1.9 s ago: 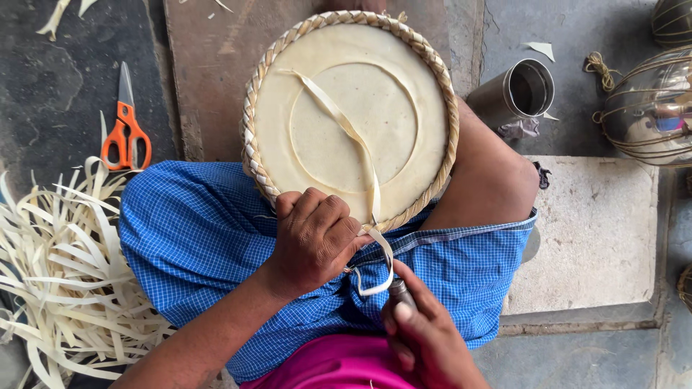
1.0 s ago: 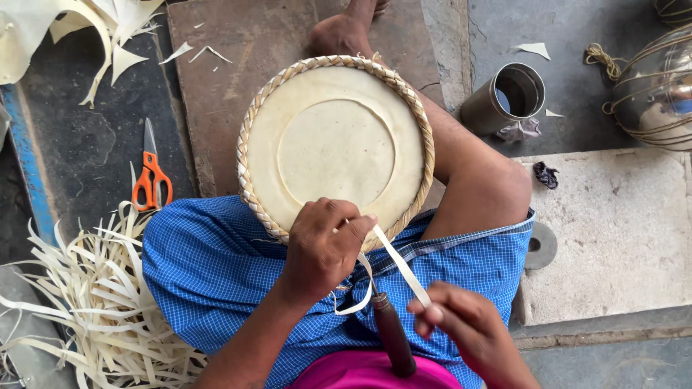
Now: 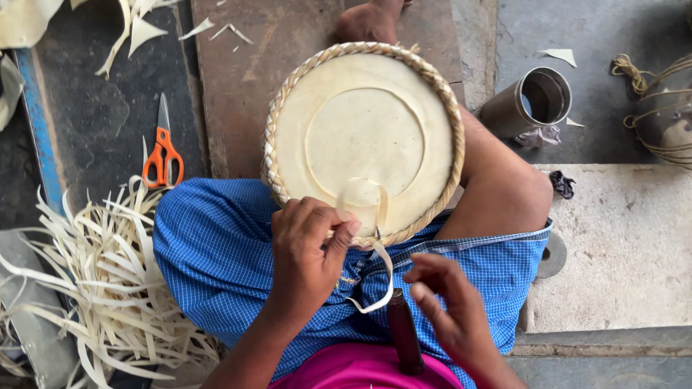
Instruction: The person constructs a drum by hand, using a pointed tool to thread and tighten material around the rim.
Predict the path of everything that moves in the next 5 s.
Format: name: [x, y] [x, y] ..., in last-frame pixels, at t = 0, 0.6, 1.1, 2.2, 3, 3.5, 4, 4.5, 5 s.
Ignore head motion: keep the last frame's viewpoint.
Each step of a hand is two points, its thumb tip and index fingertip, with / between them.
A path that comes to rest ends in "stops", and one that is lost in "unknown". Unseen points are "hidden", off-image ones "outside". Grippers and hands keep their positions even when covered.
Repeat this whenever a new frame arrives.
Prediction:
metal drum with hide head: [363, 145] [367, 135] stops
wooden-handled awl: [402, 322] [401, 296] [399, 296] [402, 309] [402, 309] [402, 309] [463, 352] [563, 330] [440, 313]
long rawhide strip: [365, 186] [376, 177] [378, 178] [375, 189] [378, 191] [381, 191] [405, 272] [422, 282] [422, 282]
left hand: [362, 226]/[349, 224] [378, 221]/[364, 221] [382, 221]/[366, 226] [382, 231]/[375, 227] [383, 234]/[373, 228] [386, 234]/[377, 231] [374, 229]/[366, 223] [382, 237]/[374, 231] [376, 235]/[371, 231]
right hand: [415, 289]/[417, 256] [394, 299]/[382, 278] [392, 299]/[380, 282] [395, 234]/[391, 221] [396, 232]/[394, 223] [396, 274]/[409, 249] [454, 367]/[451, 348] [485, 339]/[489, 319] [432, 263]/[417, 271]

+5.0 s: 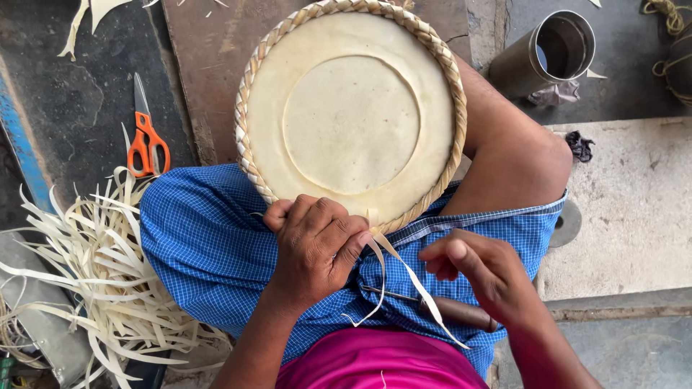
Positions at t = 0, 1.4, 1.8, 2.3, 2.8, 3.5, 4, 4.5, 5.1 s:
metal drum with hide head: [351, 117] [362, 120] [351, 116] [333, 141] [333, 142] [353, 133] [349, 114] [348, 119] [367, 137]
wooden-handled awl: [446, 309] [446, 309] [425, 312] [454, 247] [431, 225] [422, 221] [426, 209] [411, 192] [426, 231]
long rawhide strip: [419, 290] [406, 251] [426, 278] [289, 89] [286, 52] stops
short rawhide strip: [382, 290] [382, 290] [382, 290] [307, 103] [344, 88] [344, 88] [344, 88] [344, 88] [402, 187]
left hand: [372, 234]/[366, 229] [367, 245]/[361, 227] [375, 225]/[354, 214] [340, 107]/[309, 124] [379, 160]/[342, 134] [410, 156]/[359, 125] [408, 135]/[363, 113] [403, 134]/[365, 124] [396, 191]/[401, 175]
right hand: [436, 257]/[420, 263] [444, 298]/[426, 295] [440, 325]/[429, 296] [466, 281]/[465, 233] [439, 255]/[447, 198] [422, 246]/[438, 200] [425, 241]/[443, 195] [420, 218]/[426, 171] [410, 245]/[428, 206]

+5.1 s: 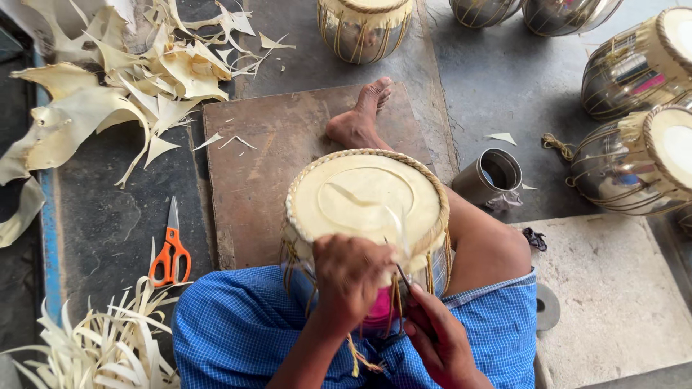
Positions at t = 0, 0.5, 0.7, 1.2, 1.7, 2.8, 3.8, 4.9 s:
metal drum with hide head: [368, 227] [379, 234] [377, 230] [385, 230] [378, 229] [370, 227] [369, 231] [369, 234]
wooden-handled awl: [416, 305] [430, 315] [430, 315] [430, 315] [430, 315] [430, 315] [430, 315] [452, 314]
short rawhide strip: [394, 259] [429, 311] [429, 309] [414, 295] [413, 295] [390, 295] [398, 289] [420, 281]
left hand: [390, 262]/[393, 249] [414, 305]/[421, 288] [403, 291]/[414, 276] [415, 317]/[413, 296] [419, 310]/[415, 283] [396, 295]/[390, 287] [402, 292]/[395, 277] [380, 276]/[379, 256]
right hand: [406, 329]/[415, 289] [430, 326]/[418, 327] [438, 332]/[427, 331] [426, 304]/[426, 293] [421, 302]/[426, 287] [415, 280]/[408, 276] [430, 292]/[440, 274] [427, 317]/[434, 306]

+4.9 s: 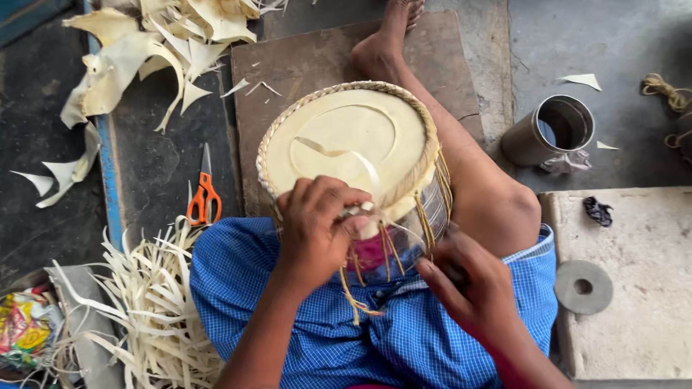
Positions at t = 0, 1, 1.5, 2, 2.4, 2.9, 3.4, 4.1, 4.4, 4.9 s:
metal drum with hide head: [355, 173] [329, 176] [340, 177] [342, 183] [336, 177] stops
wooden-handled awl: [452, 270] [552, 222] [444, 261] [445, 241] [438, 243] [437, 238] [438, 232] [432, 219] stops
left hand: [365, 221]/[363, 199] [358, 230]/[339, 211] [368, 189]/[354, 173] [392, 202]/[357, 157] [396, 198]/[357, 153] [395, 190]/[354, 158] [389, 184]/[350, 153] [384, 176]/[345, 143] stops
right hand: [427, 271]/[437, 259] [501, 261]/[482, 217] [444, 297]/[449, 249] [448, 277]/[447, 239] [445, 282]/[439, 231] [432, 266]/[444, 223] [436, 259]/[445, 217] [433, 247]/[441, 204] [431, 245]/[434, 202] [426, 243]/[429, 200]

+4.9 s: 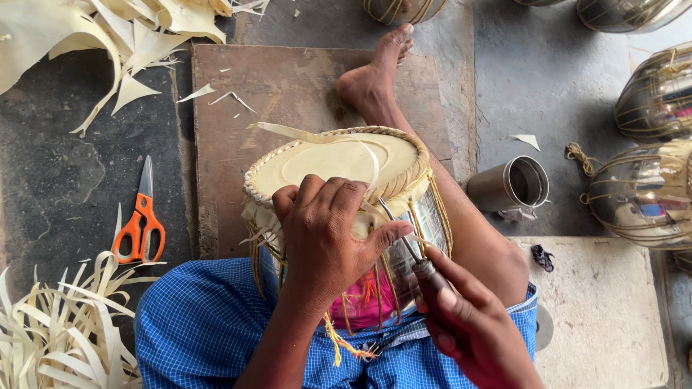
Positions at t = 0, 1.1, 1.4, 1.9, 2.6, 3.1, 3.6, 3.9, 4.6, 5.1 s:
metal drum with hide head: [345, 220] [346, 220] [349, 217] [361, 213] [377, 221] [375, 219] [360, 214] [352, 201] [364, 211] [370, 208]
wooden-handled awl: [426, 272] [417, 268] [417, 266] [417, 279] [394, 306] [389, 309] [393, 321] stops
long rawhide strip: [328, 138] [328, 138] [328, 138] [328, 138] [312, 240] [286, 225] [407, 285] [408, 273] [392, 190] [360, 224]
left hand: [410, 226]/[365, 191] [404, 225]/[365, 196] [404, 223]/[366, 198] [407, 231]/[375, 210] [401, 274]/[392, 258] [411, 266]/[398, 250] [397, 272]/[412, 255] [397, 270]/[409, 250] [399, 247]/[394, 240] [410, 272]/[404, 259]
right hand: [424, 298]/[430, 254] [424, 295]/[420, 255] [423, 289]/[425, 244] [440, 284]/[401, 253] [374, 328]/[382, 292] [364, 322]/[376, 303] [438, 264]/[409, 278] [425, 275]/[402, 275] [450, 262]/[444, 250] [413, 273]/[413, 233]

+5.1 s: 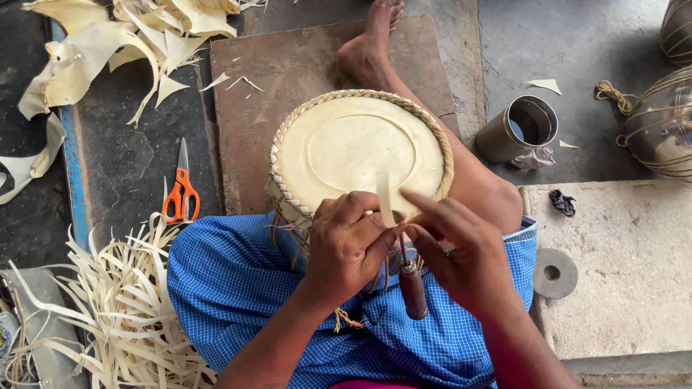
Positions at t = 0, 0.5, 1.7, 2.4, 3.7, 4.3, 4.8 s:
wooden-handled awl: [411, 283] [411, 283] [411, 283] [398, 267] [428, 359] stops
long rawhide strip: [385, 200] [371, 186] [377, 193] [364, 159] [418, 266] [404, 247] [419, 282]
left hand: [404, 230]/[399, 220] [390, 222]/[383, 211] [398, 227]/[388, 220] [386, 201]/[373, 191] [391, 265]/[403, 250] [397, 260]/[394, 238] [391, 264]/[386, 240]
right hand: [416, 235]/[408, 196] [420, 230]/[418, 200] [406, 224]/[412, 217] [391, 315]/[393, 286] [408, 286]/[405, 289] [403, 276]/[413, 266] [411, 299]/[429, 298]

